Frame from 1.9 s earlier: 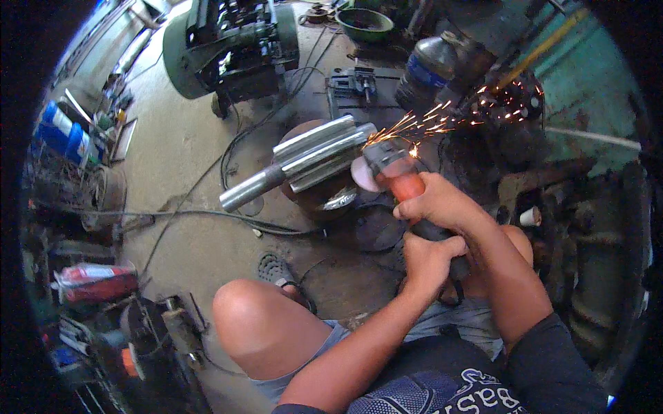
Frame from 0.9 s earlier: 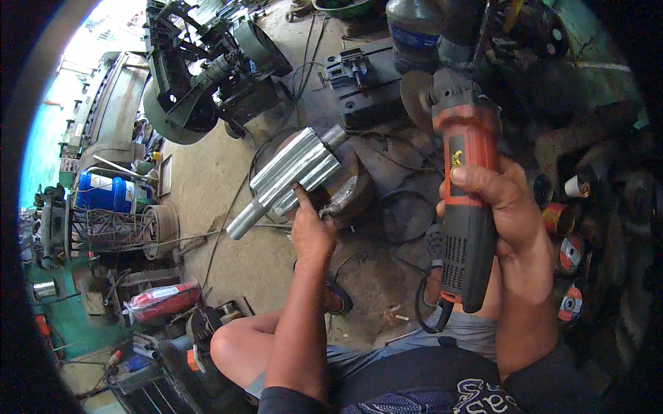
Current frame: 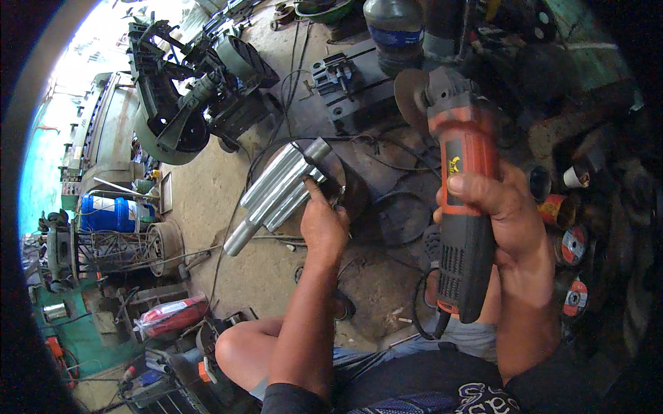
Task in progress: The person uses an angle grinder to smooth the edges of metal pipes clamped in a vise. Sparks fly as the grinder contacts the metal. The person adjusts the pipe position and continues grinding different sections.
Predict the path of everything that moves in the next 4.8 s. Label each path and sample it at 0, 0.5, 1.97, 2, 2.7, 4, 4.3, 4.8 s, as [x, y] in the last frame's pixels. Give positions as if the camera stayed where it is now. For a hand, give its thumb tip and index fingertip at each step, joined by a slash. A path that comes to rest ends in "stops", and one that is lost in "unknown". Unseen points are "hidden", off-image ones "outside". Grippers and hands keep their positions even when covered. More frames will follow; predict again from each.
orange and black angle grinder: [467, 181] [463, 181] [368, 232] [367, 232] [324, 257] [339, 243] [318, 257] [336, 246]
left hand: [338, 210]/[305, 178] [352, 206]/[327, 176] [410, 285]/[392, 257] [409, 284]/[391, 256] [385, 293]/[369, 268] [402, 280]/[393, 272] [383, 287]/[380, 278] [401, 281]/[396, 268]
right hand: [455, 179]/[447, 172] [450, 176]/[449, 170] [345, 254]/[365, 229] [343, 252]/[363, 228] [307, 279]/[332, 245] [327, 264]/[345, 233] [304, 281]/[325, 241] [321, 268]/[348, 234]

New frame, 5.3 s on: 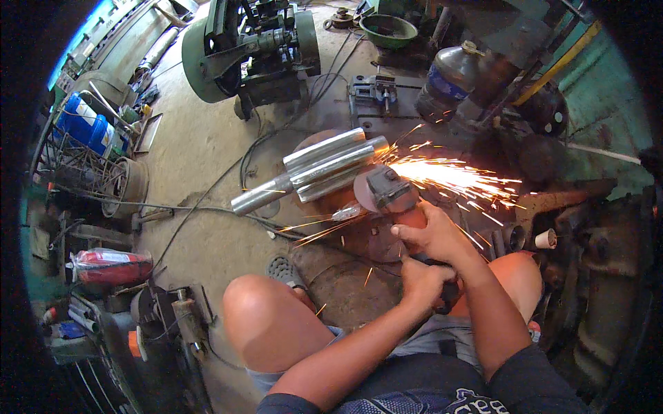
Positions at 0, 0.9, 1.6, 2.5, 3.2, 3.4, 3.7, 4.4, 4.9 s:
orange and black angle grinder: [410, 218] [349, 241] [399, 227] [415, 223] [394, 232] [386, 233] [372, 236] [353, 241] [366, 236]
left hand: [452, 269]/[432, 256] [406, 282]/[399, 269] [444, 277]/[433, 260] [454, 276]/[426, 258] [440, 274]/[429, 268] [436, 278]/[426, 271] [427, 277]/[416, 265] [415, 282]/[398, 267] [423, 277]/[410, 261]
right hand: [394, 230]/[406, 217] [336, 261]/[357, 231] [382, 241]/[399, 222] [396, 232]/[412, 221] [375, 245]/[391, 226] [366, 249]/[384, 229] [350, 255]/[369, 232] [336, 262]/[356, 232] [349, 256]/[371, 231]

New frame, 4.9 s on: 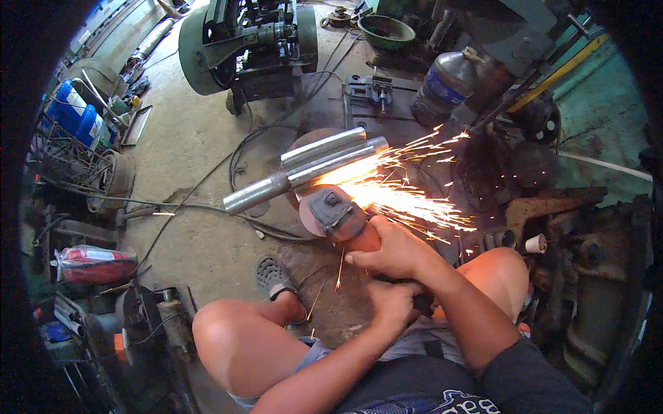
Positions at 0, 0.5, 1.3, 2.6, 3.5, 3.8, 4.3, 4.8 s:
orange and black angle grinder: [364, 239] [395, 230] [412, 224] [412, 224] [365, 238] [350, 241] [347, 241] [373, 232]
left hand: [421, 280]/[407, 265] [443, 275]/[435, 268] [450, 271]/[437, 260] [455, 268]/[436, 257] [428, 279]/[424, 280] [419, 283]/[414, 279] [418, 285]/[414, 279] [435, 281]/[430, 276]
right hand: [348, 259]/[368, 233] [378, 245]/[395, 227] [398, 236]/[411, 224] [396, 233]/[408, 221] [345, 256]/[368, 235] [335, 260]/[355, 236] [333, 262]/[355, 236] [358, 252]/[380, 233]

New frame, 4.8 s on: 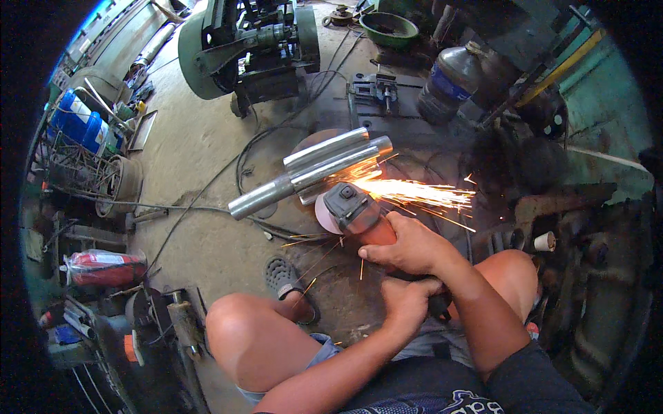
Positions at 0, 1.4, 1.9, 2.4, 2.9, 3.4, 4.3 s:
orange and black angle grinder: [378, 234] [418, 222] [423, 222] [427, 221] [419, 224] [389, 237] [357, 245]
left hand: [440, 283]/[435, 278] [463, 272]/[456, 263] [468, 273]/[456, 267] [469, 274]/[447, 264] [464, 275]/[449, 265] [442, 281]/[429, 271] [416, 284]/[401, 271]
right hand: [362, 254]/[386, 235] [404, 233]/[418, 224] [406, 231]/[419, 224] [411, 232]/[422, 222] [406, 239]/[420, 224] [375, 256]/[390, 231] [344, 267]/[366, 237]

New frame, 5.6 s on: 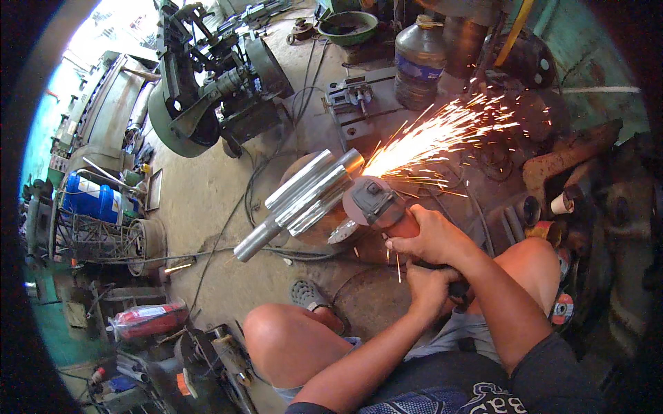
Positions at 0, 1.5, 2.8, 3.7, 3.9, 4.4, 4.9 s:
orange and black angle grinder: [403, 226] [407, 256] [390, 264] [356, 273] [359, 271] [386, 251] [371, 261]
left hand: [458, 270]/[444, 251] [434, 314]/[428, 280] [432, 298]/[411, 267] [415, 306]/[387, 279] [416, 305]/[392, 279] [437, 288]/[414, 264] [429, 290]/[412, 276]
right hand: [390, 245]/[410, 222] [386, 262]/[404, 245] [370, 256]/[391, 254] [334, 278]/[364, 268] [336, 275]/[367, 266] [366, 253]/[389, 246] [348, 266]/[377, 258]

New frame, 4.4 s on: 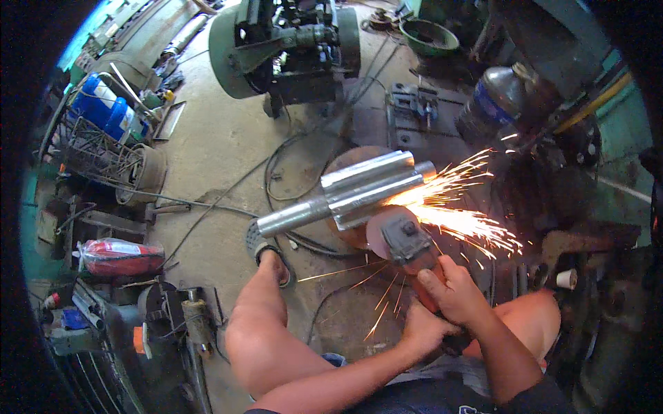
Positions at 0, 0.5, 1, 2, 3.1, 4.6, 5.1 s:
orange and black angle grinder: [427, 276] [408, 281] [401, 282] [454, 265] [408, 283] [435, 271] [449, 267]
left hand: [461, 325]/[443, 295] [452, 325]/[436, 306] [448, 328]/[433, 310] [482, 318]/[464, 293] [454, 329]/[440, 308] [470, 325]/[454, 293] [483, 318]/[469, 294]
right hand: [417, 274]/[431, 272] [396, 283]/[416, 280] [386, 285]/[410, 283] [448, 263]/[456, 266] [391, 286]/[415, 281] [430, 268]/[444, 266] [443, 262]/[453, 264]

